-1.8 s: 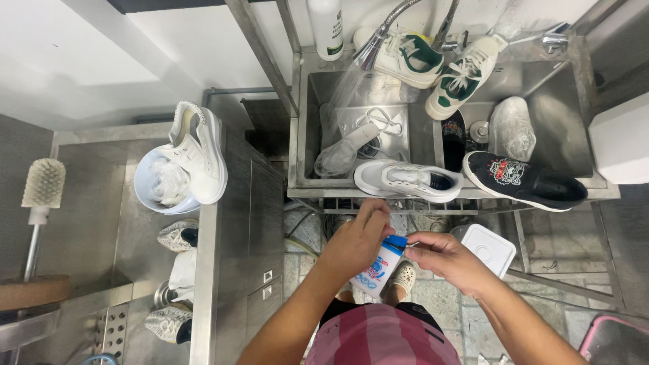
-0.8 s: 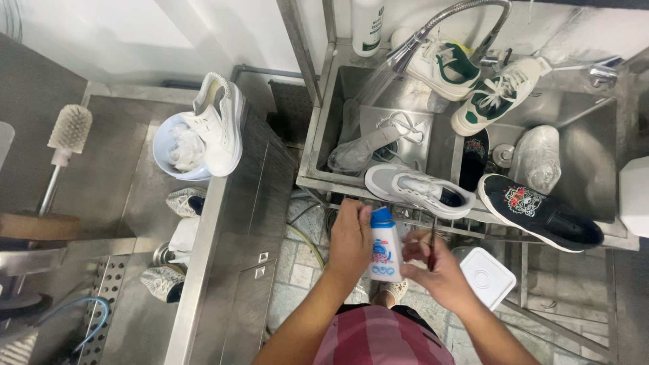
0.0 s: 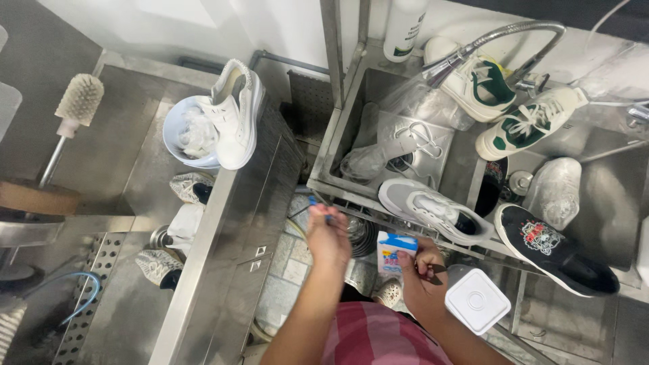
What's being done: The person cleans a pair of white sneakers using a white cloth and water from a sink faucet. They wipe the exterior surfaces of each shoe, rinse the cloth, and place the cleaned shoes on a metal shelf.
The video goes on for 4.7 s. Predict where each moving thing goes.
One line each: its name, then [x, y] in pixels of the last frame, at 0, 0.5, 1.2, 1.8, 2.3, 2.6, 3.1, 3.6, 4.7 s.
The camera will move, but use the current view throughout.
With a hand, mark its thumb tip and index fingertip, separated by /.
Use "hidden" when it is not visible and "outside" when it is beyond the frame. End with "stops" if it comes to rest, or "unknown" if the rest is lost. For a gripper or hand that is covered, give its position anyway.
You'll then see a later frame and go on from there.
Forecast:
white melamine sponge: [396, 255] [334, 197] [349, 179] [364, 175] [368, 186] [369, 172] [340, 178] [338, 156] [354, 162]
blue and white plastic sponge wrapper: [396, 252] [327, 189] [341, 172] [358, 170] [360, 171] [359, 162] [329, 168] [186, 139] [189, 145]
small red-handled scissors: [434, 271] [373, 213] [379, 179] [382, 161] [388, 153] [390, 149] [379, 145] [381, 141] [399, 166]
left hand: [312, 207]/[322, 209] [305, 190]/[306, 179] [327, 175]/[329, 165] [343, 177]/[350, 165] [351, 166]/[346, 154] [352, 171]/[345, 166] [314, 161]/[312, 153] [186, 137]/[186, 136] [195, 145]/[189, 143]
right hand: [403, 258]/[418, 270] [331, 212]/[355, 207] [344, 191]/[364, 181] [359, 188]/[373, 173] [363, 171]/[372, 167] [362, 169]/[381, 159] [351, 163]/[371, 161] [354, 150]/[370, 156] [371, 160]/[385, 174]

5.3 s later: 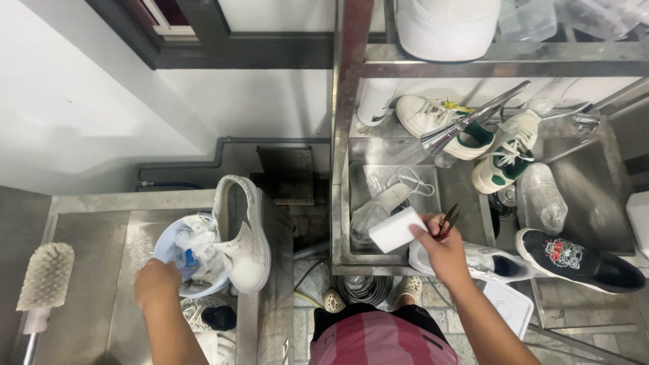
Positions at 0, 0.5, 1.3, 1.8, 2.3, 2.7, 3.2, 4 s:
white and grey striped sneaker: [477, 263] [477, 263] [477, 263] [477, 263] [477, 263] [477, 263] [452, 241] [365, 225]
white melamine sponge: [396, 230] [421, 249] outside [568, 283] [477, 254] [460, 212] [392, 148] [391, 148]
small red-handled scissors: [446, 223] [471, 247] outside hidden hidden hidden hidden hidden
left hand: [170, 267]/[157, 267] [425, 260]/[411, 241] outside/[643, 274] [577, 290]/[555, 272] [482, 263]/[467, 251] [481, 240]/[459, 221] [430, 236]/[405, 228] [330, 242]/[316, 237]
right hand: [415, 229]/[435, 235] [438, 248]/[459, 254] outside unknown

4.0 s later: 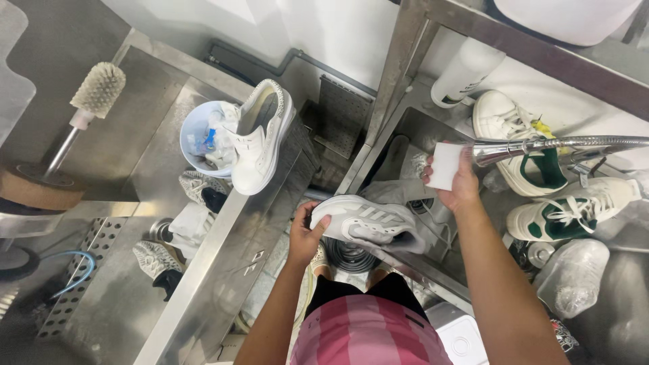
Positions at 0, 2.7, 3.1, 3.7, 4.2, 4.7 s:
white and grey striped sneaker: [369, 223] [458, 285] stops
white melamine sponge: [445, 166] [510, 253] [522, 251] [520, 250] [516, 251] [510, 252]
small red-handled scissors: hidden hidden [518, 288] [521, 279] [516, 280] [510, 278]
left hand: [328, 218]/[320, 205] [513, 257]/[524, 233] [516, 270]/[541, 232] [515, 268]/[542, 230] [508, 268]/[539, 230] [507, 267]/[532, 230]
right hand: [462, 150]/[442, 146] outside [537, 313]/[521, 286] [536, 296]/[523, 278] [521, 294]/[509, 278] [515, 294]/[503, 274]

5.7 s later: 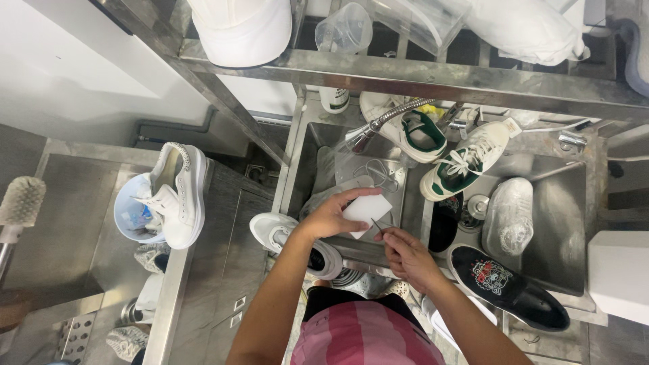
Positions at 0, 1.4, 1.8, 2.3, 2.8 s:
white melamine sponge: [366, 212] [379, 207] [386, 207] [401, 226] [466, 235]
small red-handled scissors: [380, 229] [418, 202] [424, 197] [417, 203] [509, 237]
white sponge offcut: hidden hidden [367, 212] [371, 222] [438, 180]
left hand: [366, 229]/[380, 192] [384, 228]/[369, 192] [377, 232]/[377, 198] [373, 245]/[384, 213] [432, 165]/[431, 176]
right hand: [388, 236]/[378, 240] [387, 212]/[406, 213] [395, 212]/[414, 207] [395, 221]/[413, 211] [476, 238]/[493, 245]

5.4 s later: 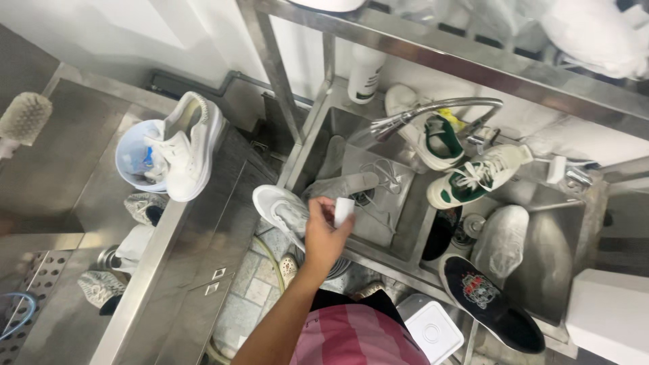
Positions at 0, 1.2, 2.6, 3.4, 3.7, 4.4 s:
white and grey striped sneaker: [287, 216] [293, 194] stops
white melamine sponge: [344, 211] [346, 173] [291, 187] [289, 194] [286, 198] [298, 189]
left hand: [354, 217]/[335, 206] [278, 203]/[257, 197] [280, 209]/[262, 198] [282, 209]/[266, 198] stops

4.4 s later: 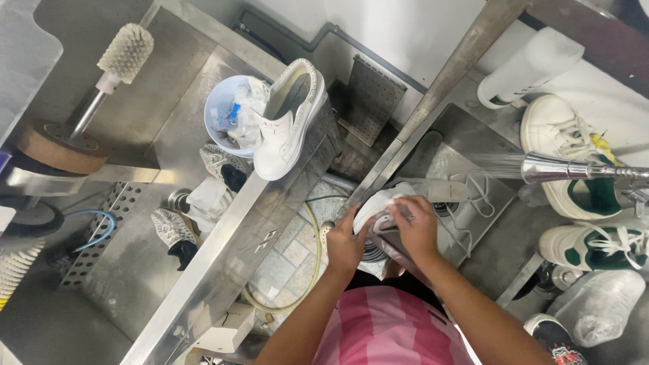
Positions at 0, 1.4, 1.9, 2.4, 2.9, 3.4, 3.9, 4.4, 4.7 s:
white and grey striped sneaker: [385, 206] [389, 200] [389, 200] [392, 195] [394, 197] [390, 199] [389, 202] [411, 210] [417, 199]
white melamine sponge: [393, 206] [381, 210] [382, 207] [381, 207] [370, 214] [375, 212] [445, 184] [477, 177] [467, 158]
left hand: [371, 222]/[357, 205] [367, 215]/[357, 203] [365, 216]/[355, 206] [364, 216]/[354, 202] [364, 214]/[354, 201] [365, 210]/[355, 202] [359, 220]/[348, 202] [362, 233]/[349, 209] [386, 251]/[368, 192]
right hand: [386, 212]/[391, 206] [376, 206]/[379, 201] [379, 203]/[382, 198] [374, 206]/[378, 202] [368, 209]/[372, 205] [371, 206]/[375, 203] [443, 189]/[452, 177] [494, 174]/[469, 160] [476, 154]/[461, 154]

